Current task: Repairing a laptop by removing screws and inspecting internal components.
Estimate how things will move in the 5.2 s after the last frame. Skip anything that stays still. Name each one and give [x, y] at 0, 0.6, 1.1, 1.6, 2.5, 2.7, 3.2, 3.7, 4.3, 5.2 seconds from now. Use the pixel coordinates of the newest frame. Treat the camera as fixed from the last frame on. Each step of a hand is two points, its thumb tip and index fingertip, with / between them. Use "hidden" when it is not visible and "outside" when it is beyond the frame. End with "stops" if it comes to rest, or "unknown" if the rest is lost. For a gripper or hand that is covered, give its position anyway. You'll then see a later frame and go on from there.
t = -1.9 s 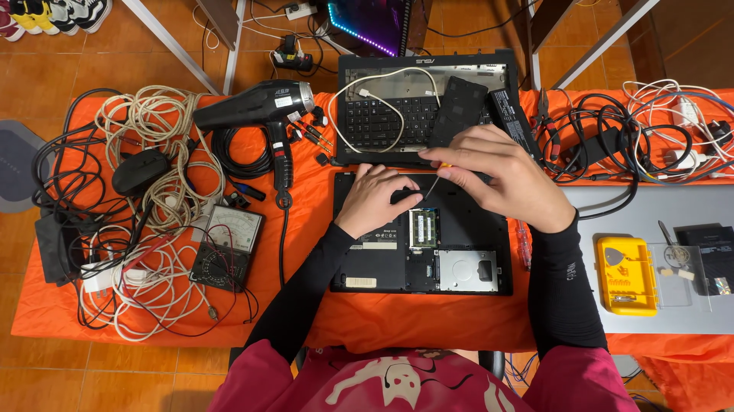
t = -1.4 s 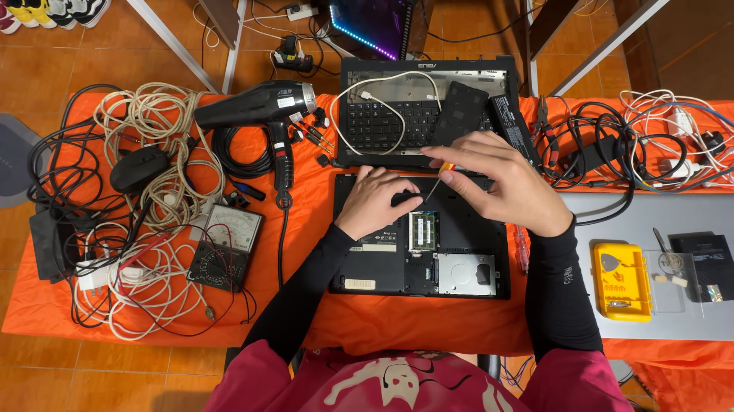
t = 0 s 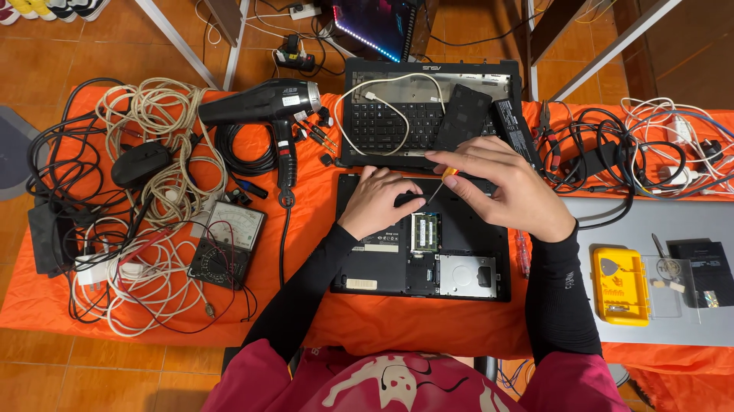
right hand: [447, 184]/[430, 154] [446, 184]/[429, 155] [448, 183]/[436, 158] [451, 182]/[446, 160] [451, 179]/[441, 154] [448, 181]/[443, 159] [449, 179]/[442, 154] [449, 176]/[441, 153] [452, 177]/[438, 149] [451, 176]/[438, 147]

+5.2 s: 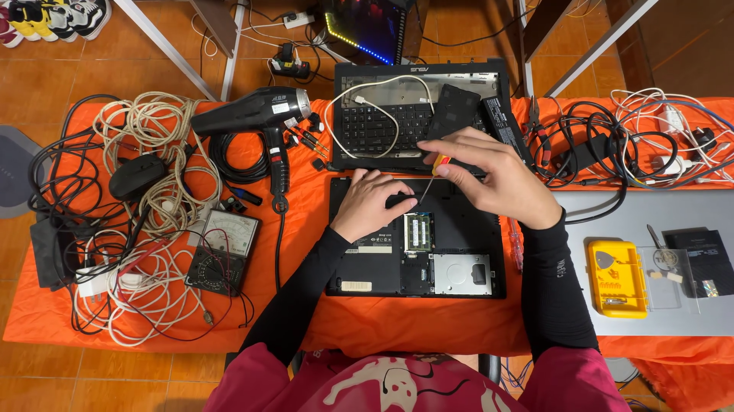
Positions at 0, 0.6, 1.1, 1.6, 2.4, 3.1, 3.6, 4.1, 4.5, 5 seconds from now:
red and yellow screwdriver: [439, 165] [440, 166] [437, 165] [439, 165] [444, 159] [446, 156] [451, 152] [449, 161] [441, 188] [446, 180]
right hand: [437, 174]/[422, 145] [432, 177]/[425, 151] [436, 174]/[420, 144] [437, 176]/[423, 147] [438, 167]/[432, 139] [441, 163]/[432, 133] [442, 156]/[440, 122] [445, 164]/[433, 137] [443, 196]/[427, 180] [450, 190]/[430, 162]

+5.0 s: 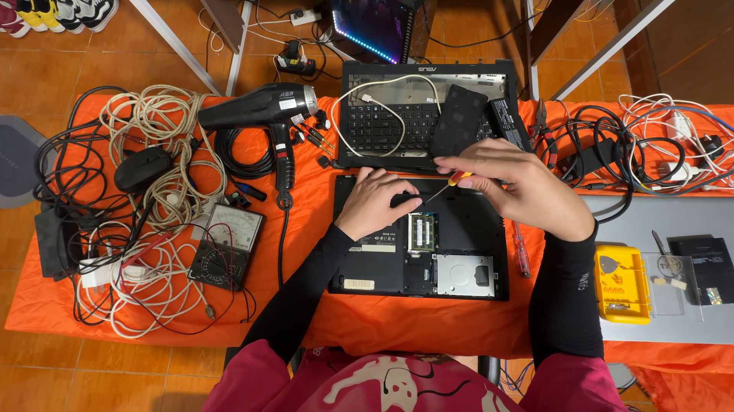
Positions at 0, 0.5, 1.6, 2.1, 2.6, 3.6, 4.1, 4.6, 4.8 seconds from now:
red and yellow screwdriver: [454, 180] [453, 171] [451, 167] [453, 165] [452, 164] [444, 171] stops
right hand: [459, 189]/[439, 161] [451, 184]/[440, 159] [446, 173]/[440, 148] [448, 171]/[439, 145] [449, 173]/[437, 141] [442, 180]/[432, 158] [441, 179]/[431, 153] [444, 176]/[431, 149] [442, 179]/[434, 155]

